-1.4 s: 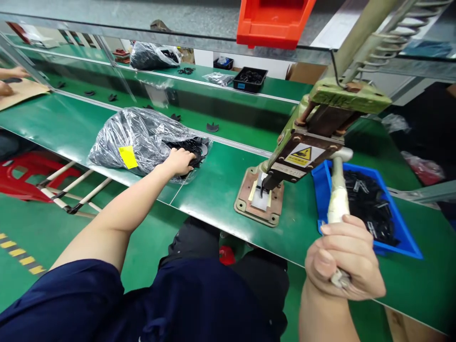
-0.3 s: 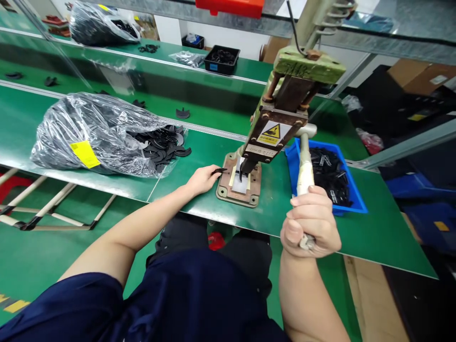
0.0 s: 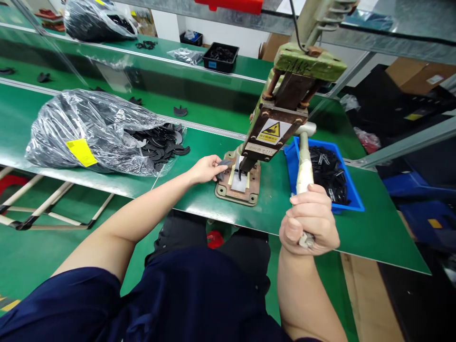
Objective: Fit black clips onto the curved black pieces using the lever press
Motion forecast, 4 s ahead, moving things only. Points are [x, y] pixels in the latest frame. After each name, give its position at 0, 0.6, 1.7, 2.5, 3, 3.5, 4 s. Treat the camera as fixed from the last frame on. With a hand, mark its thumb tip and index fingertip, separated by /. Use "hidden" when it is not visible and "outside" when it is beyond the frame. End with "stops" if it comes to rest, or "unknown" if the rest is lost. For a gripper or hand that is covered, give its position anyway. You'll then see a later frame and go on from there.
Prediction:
tape-wrapped press lever: [305, 175] [304, 174] [387, 117] [422, 126] stops
curved black piece: [240, 172] [240, 172] [236, 172] [242, 203] [236, 207] [234, 208] [214, 150]
curved black piece: [224, 164] [233, 164] [227, 175] [228, 205] [232, 210] [232, 211] [214, 150]
left hand: [229, 168]/[222, 168] [238, 168]/[230, 167] [236, 166]/[229, 172] [246, 197]/[234, 200] [240, 198]/[224, 203] [241, 199]/[233, 198] [219, 141]/[212, 147]
right hand: [290, 219]/[290, 224] [291, 220]/[291, 225] [404, 155]/outside [240, 204]/[241, 201] [239, 210]/[239, 206] [241, 212]/[240, 207] [262, 218]/[260, 210]

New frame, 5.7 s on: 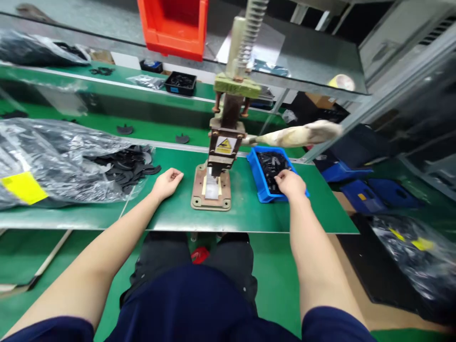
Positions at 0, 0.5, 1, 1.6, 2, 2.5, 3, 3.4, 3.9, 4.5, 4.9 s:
small black clip: [276, 178] [263, 194] [236, 218] [180, 246] [220, 229] [321, 261] [334, 267] [348, 274] [392, 322] [311, 259] [264, 228]
left hand: [183, 174]/[180, 176] [150, 164]/[155, 174] [147, 186]/[151, 192] [150, 188]/[154, 195] [152, 190]/[154, 196] [201, 246]/[211, 232] [154, 228]/[157, 204] [274, 305]/[298, 283] [320, 240]/[317, 244] [304, 245]/[292, 253] [264, 238]/[266, 220]
right hand: [274, 177]/[279, 177] [262, 197]/[268, 194] [237, 223]/[240, 220] [189, 249]/[186, 244] [224, 231]/[224, 228] [319, 253]/[323, 251] [374, 303]/[358, 282] [347, 277]/[329, 271] [389, 325]/[365, 309] [312, 263]/[307, 259] [267, 235]/[269, 229]

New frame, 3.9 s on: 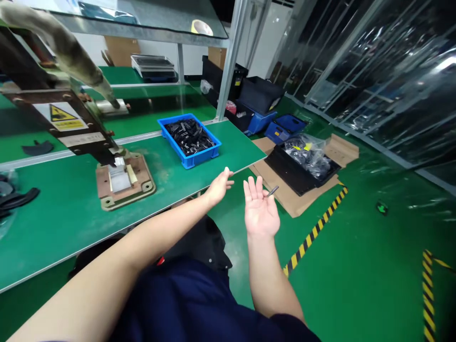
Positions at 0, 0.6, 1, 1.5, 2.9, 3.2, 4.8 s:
small black clip: [272, 191] [227, 186] [162, 180] [86, 184] [5, 188] [35, 191] [74, 159]
left hand: [228, 167]/[236, 173] [217, 177]/[217, 190] [180, 190]/[180, 175] [136, 200]/[138, 189] [59, 201]/[63, 198] [65, 210]/[67, 210] [104, 171]/[114, 169]
right hand: [271, 194]/[260, 194] [232, 188]/[231, 188] [186, 187]/[187, 181] [153, 195]/[147, 188] [151, 169]/[146, 161] [161, 180]/[159, 173] unknown

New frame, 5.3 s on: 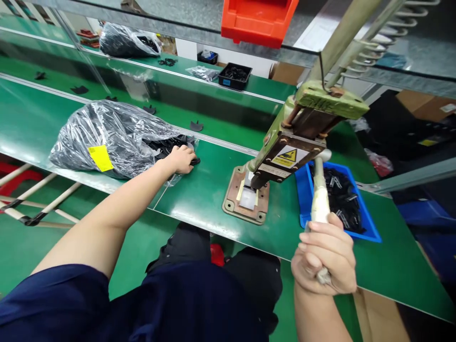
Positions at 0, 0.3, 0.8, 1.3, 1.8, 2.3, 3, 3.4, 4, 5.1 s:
curved black piece: [194, 161] [200, 164] [241, 180] [246, 182] [245, 184] [249, 188] stops
curved black piece: hidden hidden hidden hidden hidden [195, 158] [222, 184] [222, 189] [238, 189] [243, 180]
left hand: [193, 166]/[195, 158] [203, 164]/[201, 164] [244, 184]/[236, 184] [255, 188]/[246, 185] [253, 188]/[247, 187] [195, 163]/[197, 156] [217, 186]/[223, 185] [220, 189]/[224, 187] [240, 194]/[245, 191] [247, 185]/[239, 183]
right hand: [307, 254]/[299, 249] [311, 257]/[300, 250] [312, 260]/[298, 251] [314, 261]/[301, 253] [310, 260]/[301, 252] [307, 255]/[302, 250] [310, 257]/[303, 250] stops

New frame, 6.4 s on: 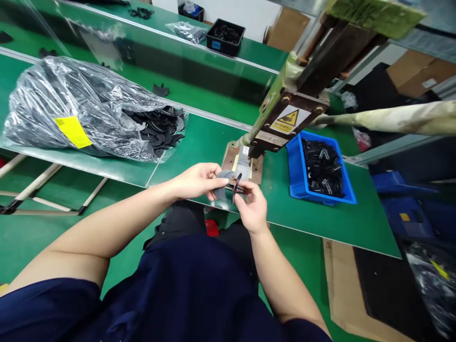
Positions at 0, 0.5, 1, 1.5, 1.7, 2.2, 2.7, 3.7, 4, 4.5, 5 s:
small black clip: [236, 188] [251, 203] [255, 201] hidden hidden hidden hidden hidden hidden hidden hidden
curved black piece: [236, 186] [247, 201] [253, 198] [248, 193] [247, 196] [223, 139] [225, 99] stops
curved black piece: [224, 184] [244, 208] [248, 198] [263, 198] [261, 198] [225, 138] [225, 99] stops
small black clip: hidden hidden hidden hidden hidden hidden hidden [354, 172] [351, 177] [315, 183] [266, 193]
left hand: [235, 183]/[220, 183] [249, 197]/[233, 195] [255, 189]/[240, 190] [240, 189]/[229, 194] [240, 187]/[230, 190] [225, 140]/[217, 145] [223, 122]/[221, 120] [224, 145]/[219, 148] [223, 155]/[218, 158] [242, 183]/[238, 183] [252, 196]/[256, 189]
right hand: [233, 195]/[239, 184] [237, 201]/[240, 198] [243, 197]/[245, 194] [239, 200]/[237, 196] [240, 201]/[238, 198] [264, 198]/[264, 192] [322, 188]/[321, 184] [352, 175]/[351, 171] [346, 179]/[346, 175] [309, 184]/[311, 183] [262, 192]/[259, 192]

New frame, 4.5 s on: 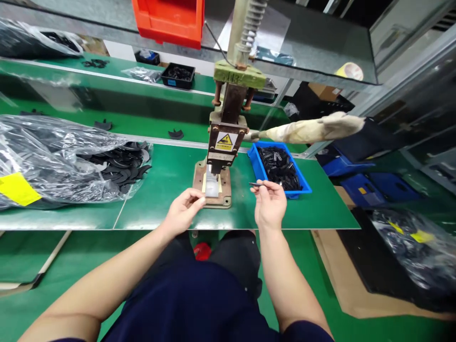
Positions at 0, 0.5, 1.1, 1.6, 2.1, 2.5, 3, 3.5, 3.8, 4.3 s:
tape-wrapped press lever: [303, 132] [303, 132] [303, 132] [282, 134] [253, 165] [249, 171] stops
small black clip: [255, 184] [215, 204] [207, 203] [203, 178] [207, 178] [205, 177] [205, 177] [205, 177] [205, 177] hidden
curved black piece: hidden hidden hidden hidden hidden hidden [154, 169] [168, 182] [177, 187] [201, 173]
left hand: [204, 199]/[203, 199] [215, 208]/[218, 201] [206, 206]/[208, 202] [204, 178]/[209, 176] [205, 179]/[211, 179] [183, 171]/[186, 167] [156, 175]/[155, 168] [172, 187]/[167, 181] [181, 188]/[175, 191] [207, 176]/[197, 177]
right hand: [260, 185]/[263, 183] [225, 201]/[225, 202] [222, 201]/[221, 201] [361, 147]/[314, 125] [256, 202]/[262, 205] [246, 213]/[251, 219] stops

